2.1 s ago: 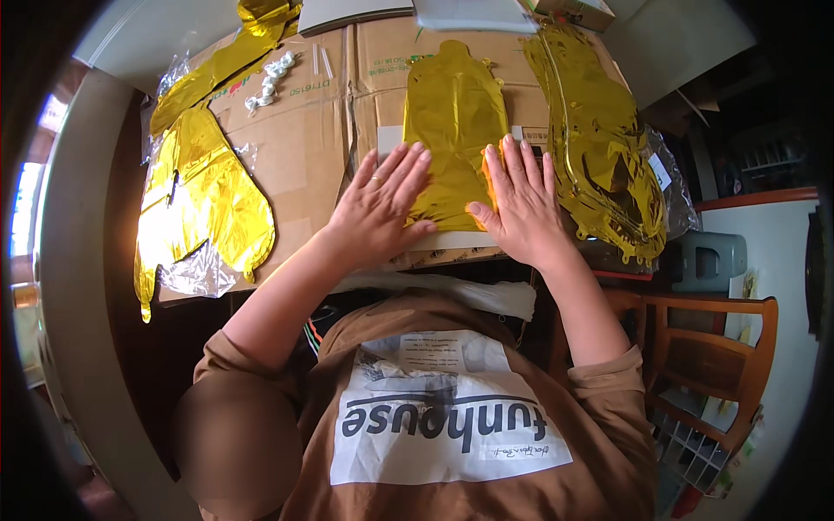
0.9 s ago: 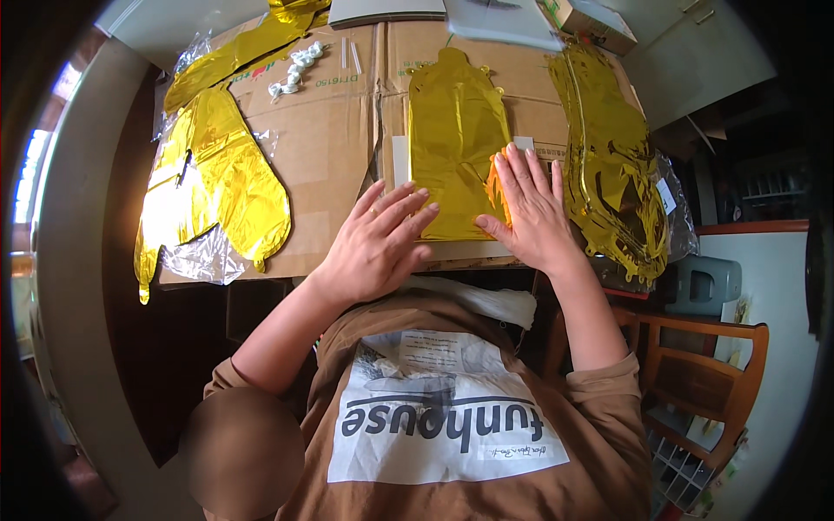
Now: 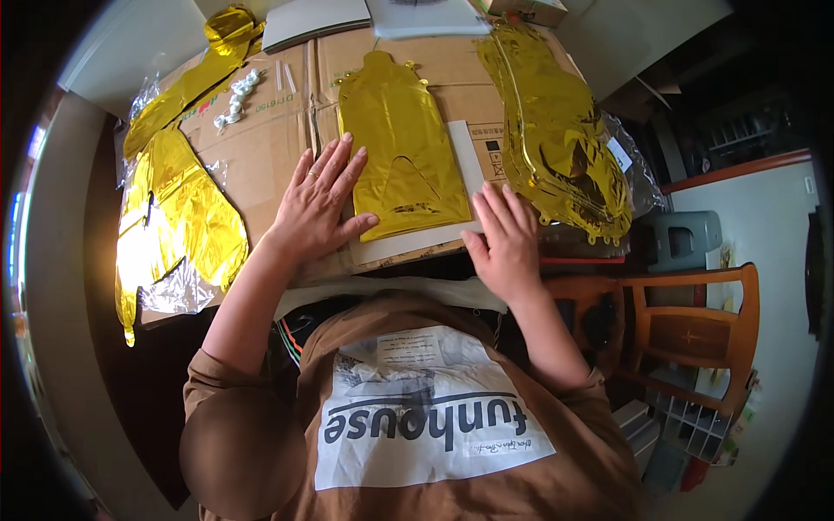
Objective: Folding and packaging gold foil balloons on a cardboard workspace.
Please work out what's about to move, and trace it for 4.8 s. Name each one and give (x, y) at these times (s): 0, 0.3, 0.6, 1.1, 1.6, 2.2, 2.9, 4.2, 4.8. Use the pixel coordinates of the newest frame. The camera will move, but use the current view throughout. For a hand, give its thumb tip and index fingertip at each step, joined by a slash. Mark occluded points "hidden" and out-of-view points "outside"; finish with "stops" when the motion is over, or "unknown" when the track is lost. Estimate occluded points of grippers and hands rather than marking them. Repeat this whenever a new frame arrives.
gold foil balloon: (399, 154) (406, 187) (415, 205) (397, 228) (392, 284) (400, 348) (405, 378) (377, 213) (383, 209)
grey cardboard backing sheet: (407, 193) (414, 236) (416, 255) (400, 277) (402, 334) (402, 378) (401, 367) (387, 228) (387, 227)
left hand: (374, 219)/(362, 152) (379, 260)/(366, 187) (387, 280)/(376, 209) (339, 295)/(330, 280) (363, 312)/(360, 298) (349, 367)/(342, 316) (348, 340)/(347, 329) (324, 184)/(309, 185) unknown
right hand: (472, 228)/(485, 194) (476, 274)/(494, 256) (475, 265)/(493, 252) (467, 288)/(480, 266) (449, 299)/(446, 282) (464, 356)/(468, 287) (472, 325)/(462, 309) (424, 249)/(415, 211) (415, 284)/(424, 215)

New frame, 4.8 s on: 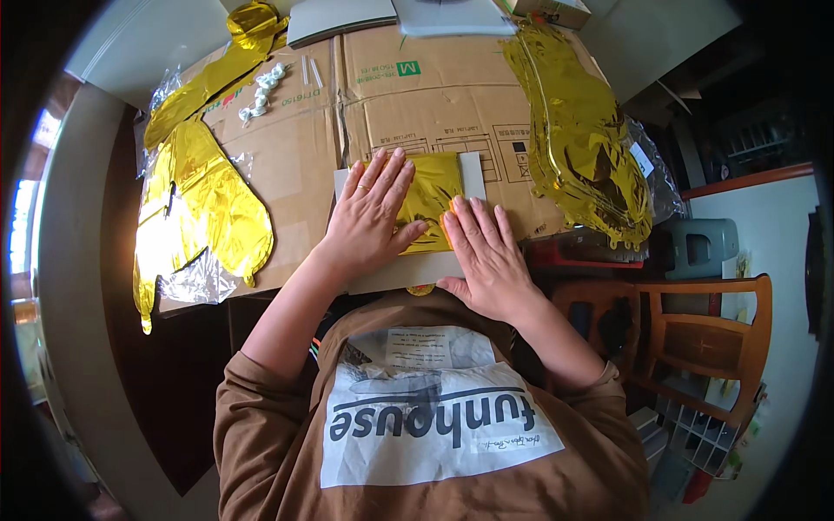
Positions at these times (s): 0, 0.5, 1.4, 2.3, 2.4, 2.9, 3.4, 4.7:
gold foil balloon: (420, 202) (420, 202) (432, 226) (423, 236) (419, 237) (413, 244) (414, 238) (421, 247)
grey cardboard backing sheet: (414, 221) (414, 221) (426, 231) (428, 246) (423, 248) stops
right hand: (439, 281)/(451, 213) (447, 292)/(444, 236) (492, 254)/(506, 245) (483, 260)/(482, 254) (482, 262)/(480, 256) (474, 271)/(473, 258) stops

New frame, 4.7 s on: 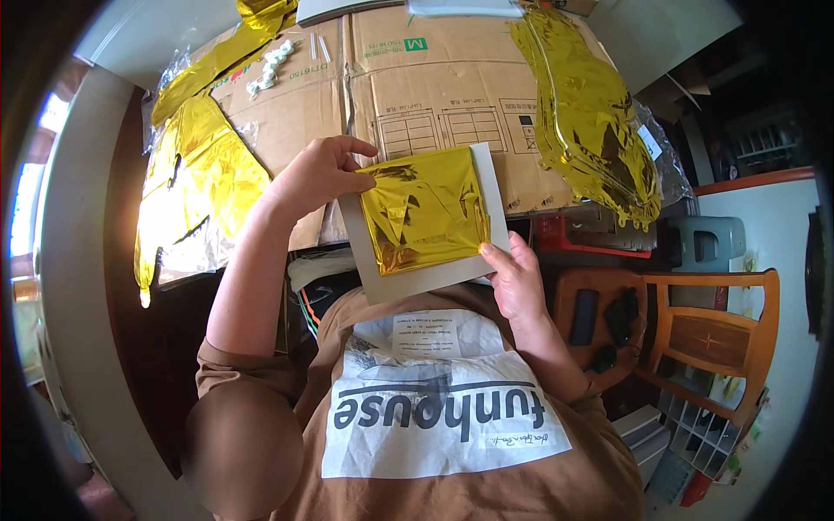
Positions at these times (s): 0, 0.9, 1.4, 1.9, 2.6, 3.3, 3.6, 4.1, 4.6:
gold foil balloon: (425, 211) (426, 228) (433, 224) (417, 242) (430, 233) (425, 204) (428, 176) (410, 233) (411, 245)
grey cardboard backing sheet: (425, 224) (424, 242) (429, 237) (418, 259) (428, 250) (422, 220) (428, 192) (410, 246) (410, 257)
left hand: (369, 183)/(372, 157) (391, 264)/(385, 243) (391, 270)/(385, 241) (331, 213)/(314, 123) (315, 127)/(417, 147) (258, 29)/(413, 12) (317, 83)/(452, 75) (316, 217)/(372, 196) (371, 271)/(383, 253)
right hand: (484, 243)/(483, 229) (482, 263)/(482, 248) (496, 261)/(495, 249) (495, 286)/(493, 265) (502, 271)/(500, 254) (529, 248)/(524, 221) (526, 211)/(522, 192) (472, 254)/(470, 245) (470, 273)/(465, 265)

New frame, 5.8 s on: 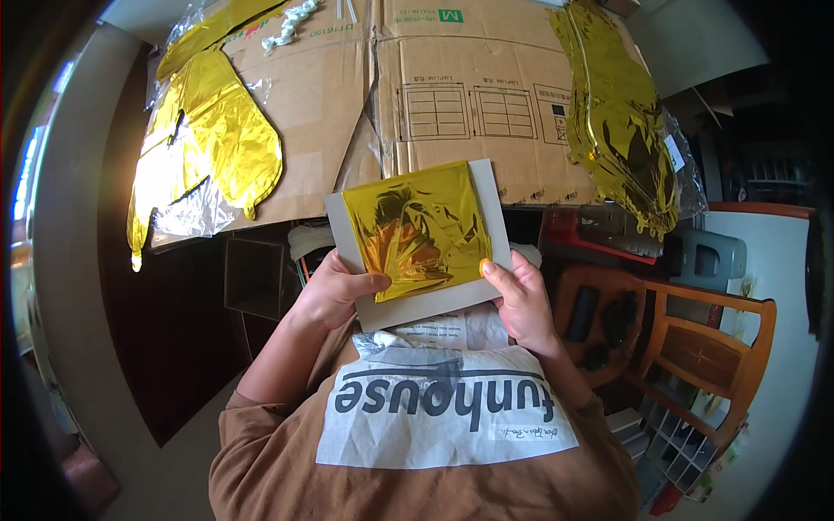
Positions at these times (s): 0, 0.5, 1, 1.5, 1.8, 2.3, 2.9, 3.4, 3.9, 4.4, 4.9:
gold foil balloon: (417, 231) (419, 235) (422, 230) (420, 225) (419, 226) (419, 228) (437, 200) (456, 174) (461, 169) (463, 165) (466, 162)
grey cardboard backing sheet: (418, 244) (420, 246) (421, 242) (421, 238) (420, 238) (420, 241) (436, 215) (449, 190) (450, 185) (451, 182) (453, 177)
left hand: (389, 283)/(399, 247) (390, 288)/(400, 253) (390, 284)/(400, 248) (392, 282)/(403, 245) (391, 284)/(402, 248) (389, 286)/(401, 252) (395, 246)/(403, 232) (455, 180)/(441, 108) (459, 195)/(445, 117) stops
right hand: (486, 263)/(477, 250) (488, 267)/(479, 252) (488, 267)/(479, 252) (490, 258)/(479, 246) (489, 258)/(478, 246) (489, 260)/(478, 248) (502, 237)/(494, 228) (507, 218)/(501, 209) (514, 216)/(512, 213) (514, 212)/(517, 208) (506, 211)/(530, 219)

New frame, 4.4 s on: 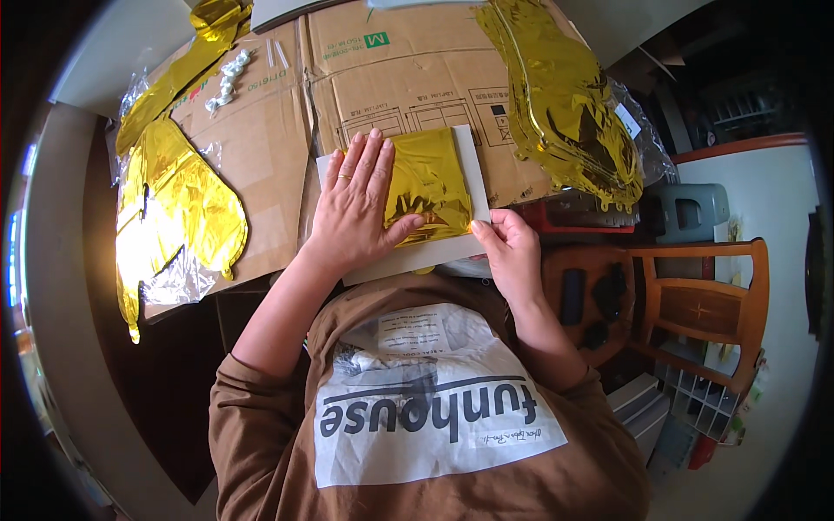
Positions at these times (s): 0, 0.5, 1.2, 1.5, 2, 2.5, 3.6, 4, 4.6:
gold foil balloon: (414, 188) (416, 185) (419, 191) (405, 206) (399, 235) (402, 262) (396, 263) (400, 258) (397, 250)
grey cardboard backing sheet: (407, 206) (406, 202) (408, 209) (402, 223) (394, 258) (400, 277) (395, 276) (397, 272) (394, 266)
left hand: (419, 219)/(384, 143) (417, 214)/(383, 141) (414, 220)/(387, 148) (349, 225)/(338, 203) (300, 271)/(295, 261) (362, 310)/(330, 271) (365, 314)/(352, 270) (371, 310)/(356, 270) (374, 302)/(356, 268)
right hand: (474, 221)/(477, 216) (465, 223)/(490, 225) (470, 225)/(485, 214) (471, 238)/(484, 225) (476, 272)/(475, 252) (490, 291)/(500, 263) (478, 269)/(477, 269) (482, 264)/(480, 260) (481, 256)/(485, 244)

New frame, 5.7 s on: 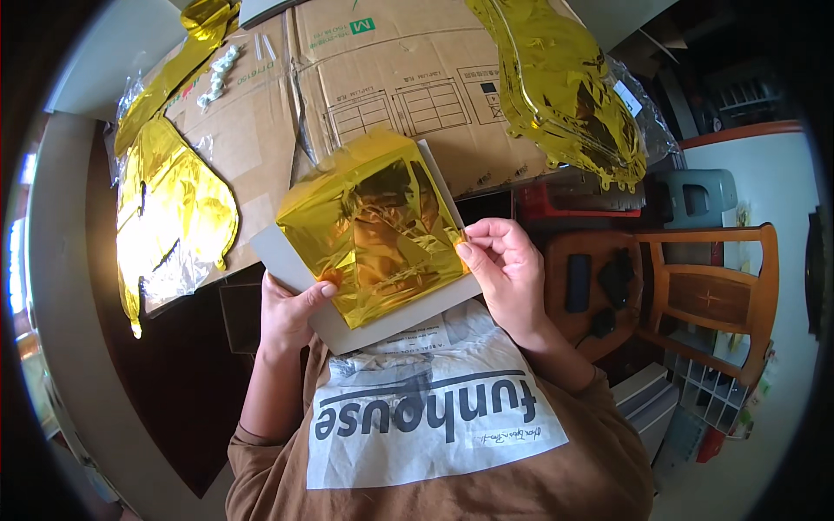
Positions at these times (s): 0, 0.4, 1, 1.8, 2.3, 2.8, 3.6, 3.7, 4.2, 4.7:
gold foil balloon: (374, 231) (339, 88) (377, 104) (381, 116) (378, 119) (379, 115) (386, 109) stops
grey cardboard backing sheet: (367, 247) (328, 115) (390, 152) (386, 158) stops
left hand: (333, 284)/(320, 245) (274, 153)/(260, 125) (382, 153)/(378, 123) (370, 172)/(362, 136) (343, 207)/(323, 185) (352, 213)/(341, 186) (355, 218)/(338, 201) (356, 217)/(338, 201) (359, 197)/(353, 179) (360, 201)/(358, 188)
right hand: (459, 246)/(468, 231) (474, 108)/(489, 92) (459, 150)/(469, 137) (464, 161)/(474, 153) (461, 150)/(467, 152) (452, 159)/(469, 161) (461, 153)/(472, 168) (461, 152)/(472, 167) (452, 158)/(463, 165) (458, 178)/(470, 174)

